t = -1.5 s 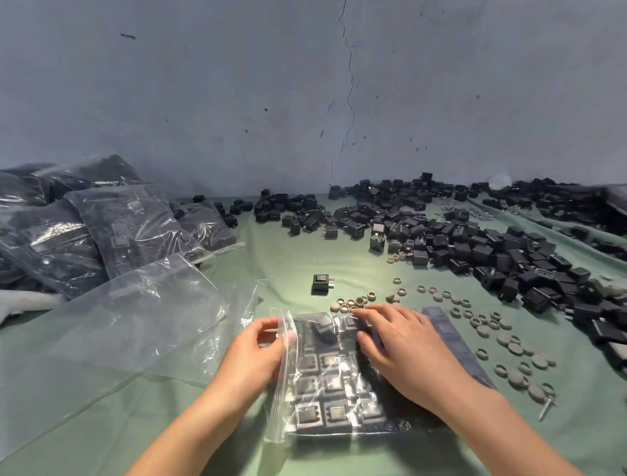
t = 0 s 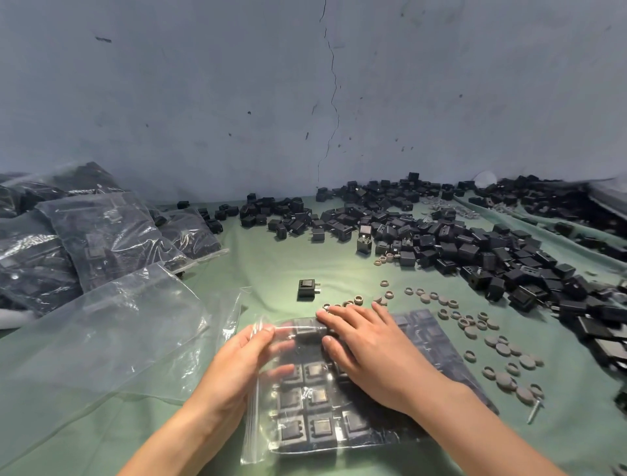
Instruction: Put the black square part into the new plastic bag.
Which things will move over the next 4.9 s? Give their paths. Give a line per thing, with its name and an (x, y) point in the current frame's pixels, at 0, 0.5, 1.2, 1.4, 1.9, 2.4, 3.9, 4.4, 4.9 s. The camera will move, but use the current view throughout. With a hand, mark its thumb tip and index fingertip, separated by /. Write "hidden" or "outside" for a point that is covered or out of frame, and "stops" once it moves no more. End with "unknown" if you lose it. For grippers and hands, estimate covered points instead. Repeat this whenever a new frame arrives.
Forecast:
clear zip bag of black parts: (362, 385) (366, 385) (361, 385) (359, 387) (361, 387) (365, 386) (375, 374) stops
left hand: (274, 328)/(291, 331) (280, 329)/(294, 333) (252, 328)/(259, 323) (252, 330)/(262, 318) (276, 331)/(278, 314) (282, 340)/(285, 320) (420, 260)/(408, 233) (442, 262)/(417, 242) (435, 262)/(419, 243)
right hand: (324, 337)/(315, 307) (329, 335)/(326, 299) (329, 327)/(326, 289) (347, 316)/(340, 281) (322, 345)/(304, 311) (314, 351)/(296, 317) (474, 282)/(462, 265) (469, 280)/(457, 264) (472, 283)/(460, 266)

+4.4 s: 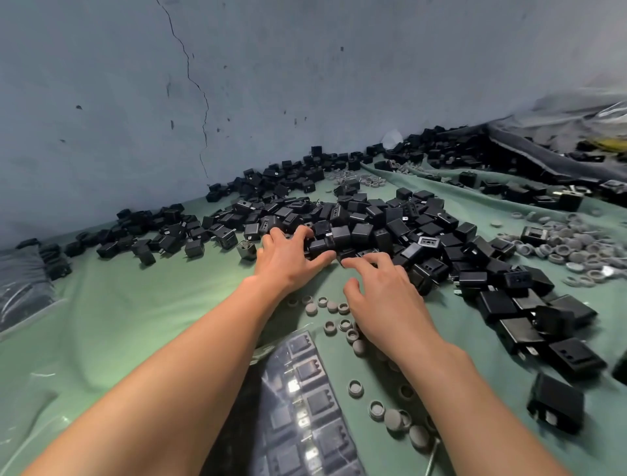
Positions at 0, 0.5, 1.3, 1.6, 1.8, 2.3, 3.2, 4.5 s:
clear zip bag of black parts: (279, 417) (279, 417) (279, 417) (279, 417) (279, 417) (279, 417) (279, 417) (236, 442)
black square part: (125, 350) (125, 350) (125, 350) (125, 350) (125, 350) (125, 350) (166, 306) hidden
handful of black square parts: hidden hidden (246, 248) (243, 258) (264, 272) (315, 301) (312, 302) (290, 351)
left hand: (334, 252)/(307, 232) (327, 253)/(309, 232) (238, 207)/(262, 227) (233, 215)/(258, 233) (256, 226)/(283, 253) (335, 296)/(327, 284) (154, 290)/(155, 295) outside
right hand: (353, 274)/(342, 254) (357, 278)/(345, 256) (322, 250)/(312, 225) (300, 268)/(302, 251) (308, 283)/(284, 283) (328, 274)/(276, 280) (312, 256)/(296, 269) (282, 303)/(269, 314)

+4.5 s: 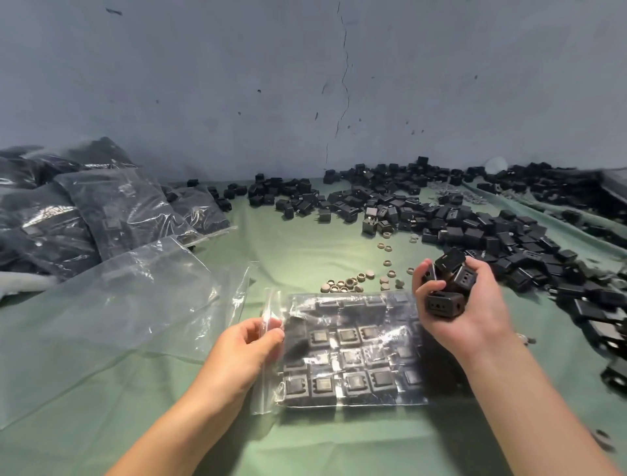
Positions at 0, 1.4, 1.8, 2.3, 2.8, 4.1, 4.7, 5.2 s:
handful of black square parts: (449, 285) (370, 317) (397, 307) (399, 307) (392, 310) (406, 309) stops
left hand: (281, 334)/(285, 329) (219, 296)/(223, 298) (276, 332)/(285, 332) (264, 323)/(280, 339) (280, 324)/(289, 333) (246, 333)/(259, 321) (282, 333)/(284, 319) (259, 315)/(268, 331)
right hand: (453, 254)/(435, 261) (344, 270)/(344, 285) (378, 267)/(381, 274) (379, 268)/(382, 276) (375, 274)/(374, 280) (392, 270)/(381, 270) stops

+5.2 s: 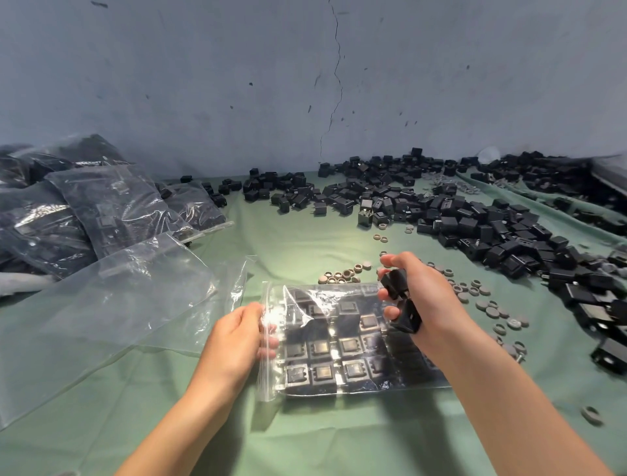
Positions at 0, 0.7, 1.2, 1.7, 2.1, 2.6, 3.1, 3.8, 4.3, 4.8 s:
handful of black square parts: (401, 299) (392, 306) (371, 299) (376, 299) (375, 292) (400, 287) (426, 282) (418, 271) (423, 275) (416, 271)
black square part: hidden hidden hidden hidden hidden (299, 291) (230, 311) hidden hidden hidden
left hand: (258, 307)/(268, 323) (273, 321)/(274, 310) (284, 315)/(284, 306) (286, 312)/(287, 307) (279, 307)/(278, 301) (309, 295)/(302, 278) (255, 304)/(249, 323) (282, 333)/(283, 308) (271, 320)/(302, 309) (279, 307)/(288, 307)
right hand: (387, 263)/(378, 262) (381, 287)/(369, 268) (362, 293)/(358, 295) (342, 332)/(350, 293) (350, 296)/(347, 273) (285, 313)/(286, 228) (425, 247)/(415, 243) (405, 251)/(401, 255) (409, 249)/(414, 255) (404, 251)/(398, 254)

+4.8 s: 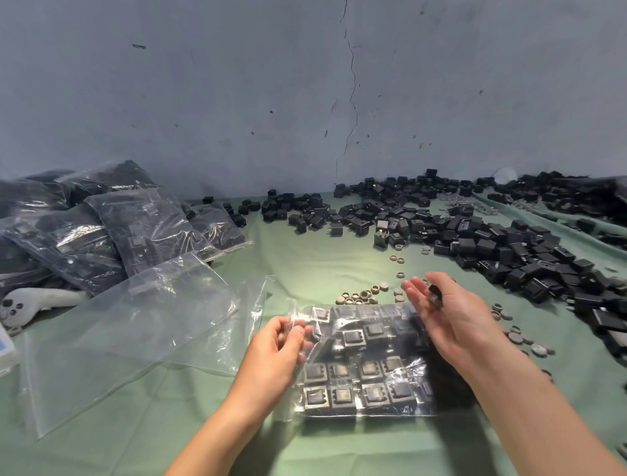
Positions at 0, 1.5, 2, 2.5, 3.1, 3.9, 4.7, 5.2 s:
clear zip bag of black parts: (377, 361) (379, 362) (382, 361) (385, 361) (364, 347) stops
handful of black square parts: hidden hidden hidden hidden hidden hidden (514, 276) (458, 236)
left hand: (299, 328)/(307, 328) (298, 337)/(297, 340) (302, 324)/(306, 347) (303, 334)/(307, 327) (269, 313)/(270, 307) (511, 289)/(501, 241) (516, 282)/(516, 263) (469, 207)/(473, 225)
right hand: (422, 274)/(416, 277) (381, 290)/(378, 256) (341, 338)/(336, 307) (330, 339)/(332, 320) (369, 282)/(364, 278) (525, 296)/(525, 280) (519, 297)/(539, 267) (537, 279)/(548, 264)

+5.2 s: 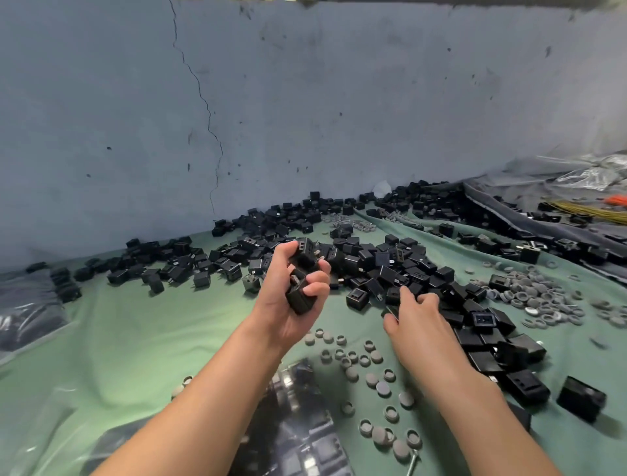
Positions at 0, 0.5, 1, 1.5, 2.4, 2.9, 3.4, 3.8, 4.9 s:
clear zip bag of black parts: (255, 432) (255, 432) (255, 432) (255, 432) (255, 432) (231, 467) outside outside outside
handful of black square parts: (303, 277) (218, 316) (278, 334) (284, 327) (223, 387) (249, 387) (241, 392) (147, 463) (205, 422)
black square part: hidden hidden hidden (221, 295) outside outside outside hidden hidden
black square part: hidden hidden hidden hidden (185, 379) (216, 382) (205, 385) outside outside
left hand: (304, 241)/(319, 260) (205, 260)/(246, 283) (243, 279)/(287, 291) (215, 281)/(260, 275) outside outside outside outside outside
right hand: (394, 307)/(404, 285) (271, 326)/(254, 315) (311, 310)/(282, 304) (322, 305)/(305, 287) (245, 354)/(225, 331) (262, 357)/(251, 337) (250, 362)/(236, 340) (153, 423)/(141, 395) (194, 387)/(195, 364)

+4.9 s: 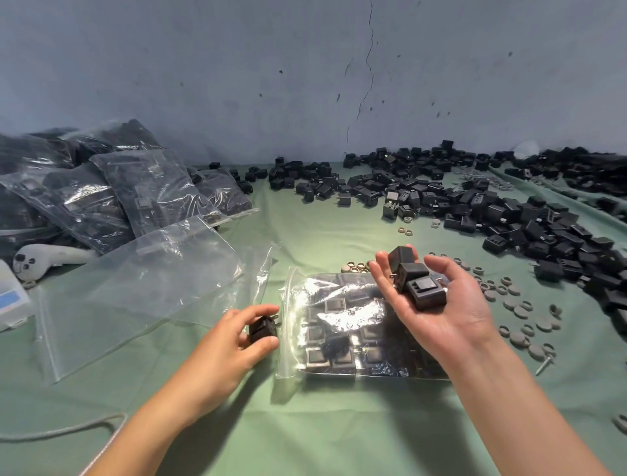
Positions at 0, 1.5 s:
left hand: (276, 338)/(281, 308) (291, 329)/(303, 316)

